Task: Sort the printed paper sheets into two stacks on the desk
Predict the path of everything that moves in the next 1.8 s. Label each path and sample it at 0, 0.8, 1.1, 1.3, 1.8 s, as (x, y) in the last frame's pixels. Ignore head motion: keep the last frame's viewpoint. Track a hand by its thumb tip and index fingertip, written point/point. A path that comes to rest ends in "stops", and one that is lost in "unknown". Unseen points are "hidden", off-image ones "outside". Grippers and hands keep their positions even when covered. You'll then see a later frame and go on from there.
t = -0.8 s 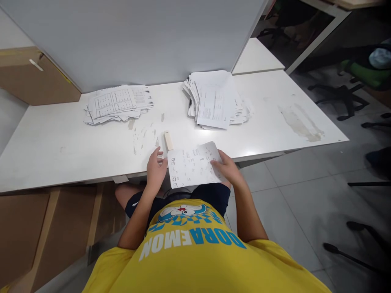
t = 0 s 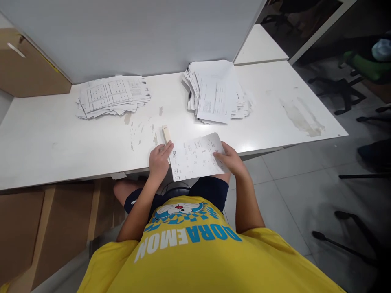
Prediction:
white paper sheet with handwritten marks: (197, 157) (104, 88) (110, 94) stops
right hand: (213, 152)/(211, 144) (124, 88)/(126, 86) (151, 87)/(152, 78) (191, 100)/(202, 85) (225, 104)/(234, 98)

